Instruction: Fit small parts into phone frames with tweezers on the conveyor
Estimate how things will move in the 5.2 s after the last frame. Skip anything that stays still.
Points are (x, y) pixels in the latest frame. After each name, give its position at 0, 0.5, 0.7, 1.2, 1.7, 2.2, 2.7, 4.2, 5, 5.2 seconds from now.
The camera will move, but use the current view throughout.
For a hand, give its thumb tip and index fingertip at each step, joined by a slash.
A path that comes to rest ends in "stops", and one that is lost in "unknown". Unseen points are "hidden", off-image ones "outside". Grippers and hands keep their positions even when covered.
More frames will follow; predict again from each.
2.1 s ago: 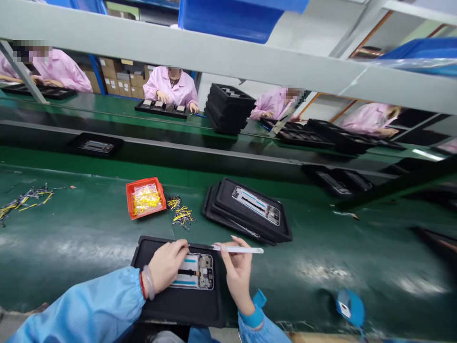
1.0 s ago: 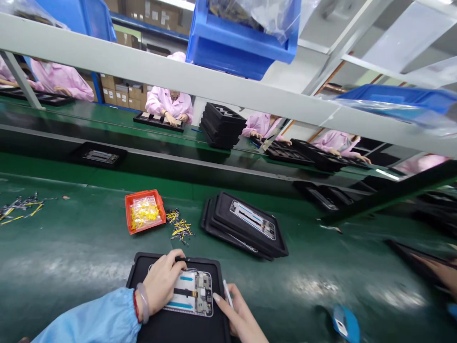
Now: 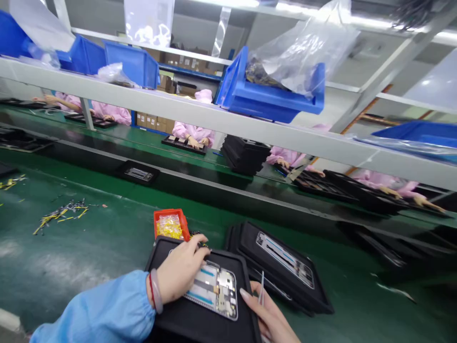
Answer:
silver tweezers: (261, 289) (224, 226) (217, 223) (217, 258) (221, 258) (227, 255) (231, 257) (187, 225) (185, 227) (185, 229)
black tray with phone frame: (204, 291) (210, 210) (207, 198) stops
black tray with phone frame: (138, 173) (138, 173) (138, 173) (151, 171) (154, 178) (145, 282) (186, 329) stops
left hand: (194, 260)/(206, 257) (130, 196)/(134, 195) (128, 193)/(131, 189) (141, 182)/(145, 181) (144, 189)/(145, 191) (142, 313)/(149, 322) outside (167, 219)/(169, 220) (175, 229)/(175, 232) (174, 230)/(173, 234)
right hand: (243, 288)/(242, 296) (212, 210)/(220, 225) (205, 214)/(211, 218) (212, 261)/(210, 261) (215, 254)/(216, 260) (217, 252)/(218, 255) (216, 253)/(216, 255) (185, 226)/(183, 230) (179, 230)/(177, 230) (180, 234)/(178, 234)

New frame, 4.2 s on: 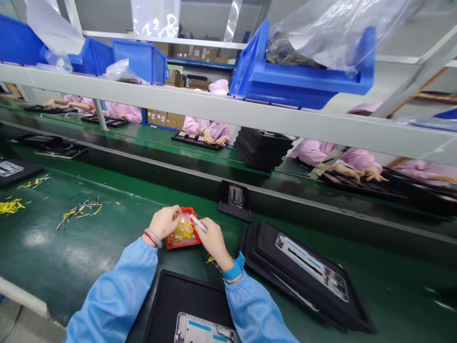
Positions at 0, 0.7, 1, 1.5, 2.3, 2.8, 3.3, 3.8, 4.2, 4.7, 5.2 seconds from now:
silver tweezers: (199, 224) (196, 226) (196, 228) (196, 228) (219, 235) (233, 261) (256, 296) (260, 309) (252, 316) (251, 324) (252, 328)
small thin phone part: hidden hidden hidden hidden hidden (219, 257) (218, 326) (215, 313) (218, 322) (219, 324) (219, 326)
left hand: (177, 217)/(180, 218) (186, 228)/(186, 231) (185, 229)/(184, 233) (184, 229)/(188, 236) (185, 220)/(189, 223) (221, 257)/(216, 257) (214, 325)/(214, 333) (213, 328)/(216, 338) (210, 323)/(212, 333) stops
right hand: (196, 225)/(194, 229) (190, 229)/(188, 229) (192, 233)/(189, 233) (191, 234)/(189, 234) (207, 238)/(207, 239) (220, 258)/(216, 263) (247, 295)/(239, 309) (259, 302)/(245, 308) (244, 321)/(240, 317) (241, 325)/(244, 323) (239, 328)/(241, 329)

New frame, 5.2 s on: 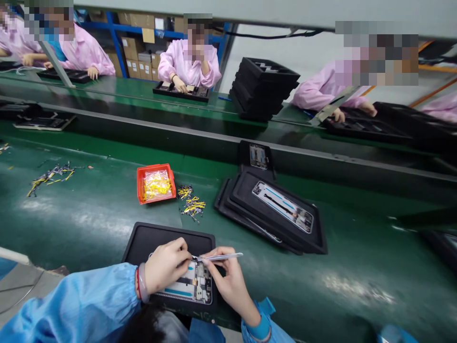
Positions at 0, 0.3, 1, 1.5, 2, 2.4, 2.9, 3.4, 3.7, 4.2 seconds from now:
silver tweezers: (218, 257) (219, 260) (249, 265) (219, 255) (214, 256) (210, 257) stops
small thin phone part: (194, 257) (193, 253) (194, 255) (190, 250) (189, 256) (189, 256) (186, 258) stops
left hand: (185, 259)/(188, 264) (187, 258)/(189, 266) (191, 272)/(195, 268) (183, 260)/(187, 264) (182, 256)/(185, 264) (182, 256)/(183, 264) (178, 266)/(182, 265) stops
right hand: (206, 258)/(210, 258) (206, 261)/(208, 262) (225, 259)/(227, 260) (206, 257)/(211, 252) (203, 258)/(206, 253) (199, 259)/(200, 256) (198, 260)/(196, 260) stops

